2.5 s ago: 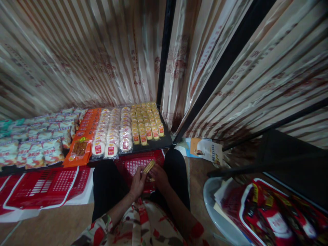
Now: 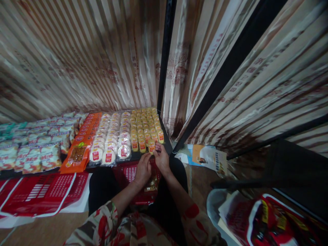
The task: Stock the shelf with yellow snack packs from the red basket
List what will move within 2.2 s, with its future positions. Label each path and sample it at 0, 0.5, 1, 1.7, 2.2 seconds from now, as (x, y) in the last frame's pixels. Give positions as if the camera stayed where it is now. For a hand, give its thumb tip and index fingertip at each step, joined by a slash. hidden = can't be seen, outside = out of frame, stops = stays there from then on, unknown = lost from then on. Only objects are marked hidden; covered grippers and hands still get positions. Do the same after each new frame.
yellow snack pack: (152, 146) (150, 146) (150, 146) (149, 143) (149, 139)
left hand: (148, 163)/(152, 155) (147, 163)/(152, 155) (147, 163)/(152, 155) (149, 155)/(153, 146) (150, 152)/(153, 143)
right hand: (154, 150)/(155, 144) (154, 150)/(153, 145) (155, 150)/(152, 148) (158, 150)/(155, 148) (154, 140)/(159, 131)

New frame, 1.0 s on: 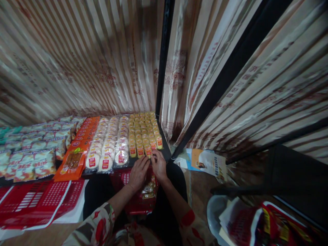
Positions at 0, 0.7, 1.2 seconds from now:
yellow snack pack: (148, 151) (147, 148) (147, 144)
left hand: (145, 169)/(150, 161) (147, 161)/(151, 152) (148, 157)/(151, 148)
right hand: (153, 155)/(150, 153) (156, 155)/(153, 153) (152, 145)/(157, 136)

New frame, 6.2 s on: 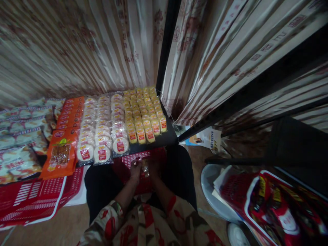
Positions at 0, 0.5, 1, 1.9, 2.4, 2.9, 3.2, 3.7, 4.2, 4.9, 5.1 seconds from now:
yellow snack pack: (145, 165) (146, 166) (145, 167) (148, 169) (149, 171) (148, 171) (147, 170) (147, 168) (150, 165) (161, 155) (163, 151)
left hand: (143, 160)/(139, 161) (144, 168)/(141, 165) (145, 173)/(142, 169) (144, 178)/(144, 171) (151, 179)/(147, 171) (151, 179)/(147, 174) (148, 176)/(147, 174) (148, 174)/(146, 171) (152, 174)/(152, 171) (158, 162)/(155, 158) (159, 161)/(158, 154)
right hand: (150, 155)/(149, 157) (150, 162)/(150, 160) (152, 164)/(151, 160) (154, 164)/(153, 161) (155, 164)/(154, 161) (153, 162)/(151, 159) (152, 163)/(151, 160) (155, 166)/(154, 163) (153, 170)/(152, 165) (163, 160)/(164, 154) (166, 155)/(166, 150)

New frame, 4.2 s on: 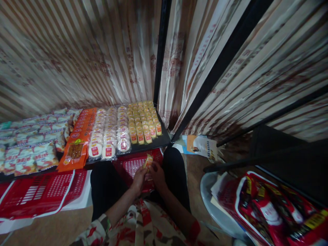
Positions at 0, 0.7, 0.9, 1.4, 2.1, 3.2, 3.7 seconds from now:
yellow snack pack: (148, 162) (157, 153) (158, 150) (159, 141) (157, 137) (155, 134) (155, 134)
left hand: (149, 167)/(149, 167) (154, 159)/(152, 156) (155, 158)/(155, 152) (156, 151)/(157, 145) (153, 151)/(156, 144) (152, 147)/(157, 139) (151, 147)/(156, 139)
right hand: (150, 167)/(150, 163) (158, 156)/(159, 152) (161, 152)/(161, 148) (161, 144)/(161, 140) (160, 139)/(159, 135) (158, 137)/(157, 135) (164, 135)/(162, 131)

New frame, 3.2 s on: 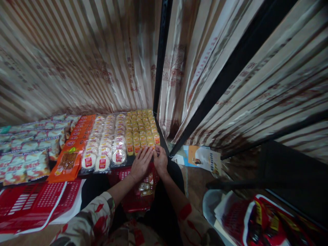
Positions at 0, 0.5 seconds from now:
right hand: (155, 150)/(154, 147) (161, 148)/(160, 143)

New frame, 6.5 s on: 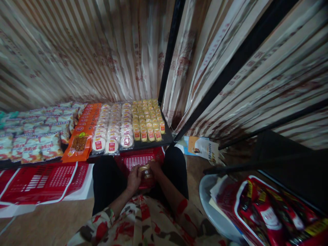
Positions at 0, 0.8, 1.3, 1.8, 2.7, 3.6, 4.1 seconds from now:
yellow snack pack: (144, 168) (145, 168) (146, 168) (150, 161) (149, 148) (138, 139) (137, 139)
left hand: (139, 171)/(141, 167) (139, 171)/(141, 168) (141, 170)/(142, 167) (147, 165)/(149, 165) (144, 153)/(145, 149) (135, 146)/(135, 141) (134, 147)/(135, 141)

